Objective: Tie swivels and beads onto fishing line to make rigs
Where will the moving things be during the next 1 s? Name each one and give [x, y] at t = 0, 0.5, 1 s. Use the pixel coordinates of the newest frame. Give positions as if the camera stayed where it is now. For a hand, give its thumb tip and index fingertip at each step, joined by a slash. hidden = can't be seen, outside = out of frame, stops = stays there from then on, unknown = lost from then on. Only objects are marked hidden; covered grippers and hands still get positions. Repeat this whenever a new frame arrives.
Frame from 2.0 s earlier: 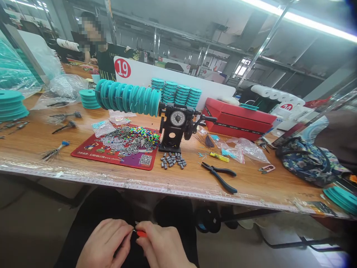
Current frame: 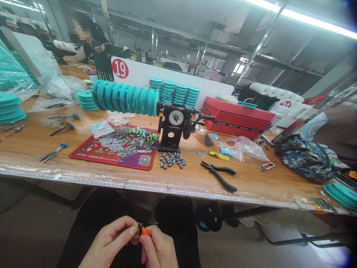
orange-handled hook tool: [145, 232] [143, 234] [141, 239]
fishing line with small swivel: [139, 227] [131, 222] [135, 236]
left hand: [136, 227]/[136, 240] [126, 230]/[130, 218] [136, 234]/[137, 241]
right hand: [142, 236]/[137, 248] [139, 238]/[136, 233] [138, 244]/[133, 241]

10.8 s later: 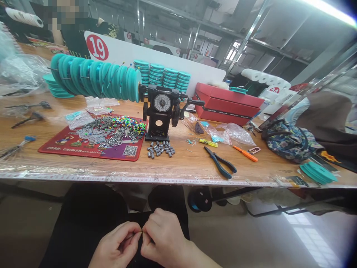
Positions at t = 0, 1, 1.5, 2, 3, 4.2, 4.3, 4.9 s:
right hand: [152, 235]/[150, 239] [151, 227]/[147, 233] [149, 231]/[146, 232] [153, 234]/[151, 237] [152, 231]/[151, 236] [150, 236]/[145, 240] [150, 237]/[146, 240] [153, 227]/[148, 229]

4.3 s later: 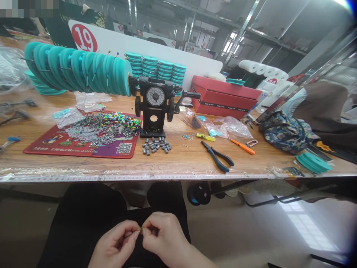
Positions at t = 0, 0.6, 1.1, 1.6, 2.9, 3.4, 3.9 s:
fishing line with small swivel: [141, 229] [142, 225] [140, 225] [141, 226] [147, 238] [148, 237] [146, 242]
right hand: [147, 234]/[144, 237] [151, 224]/[146, 226] [146, 227]/[142, 228] [149, 230]/[145, 228] [157, 237]/[157, 239] [160, 235]/[154, 232] [157, 240]/[158, 244]

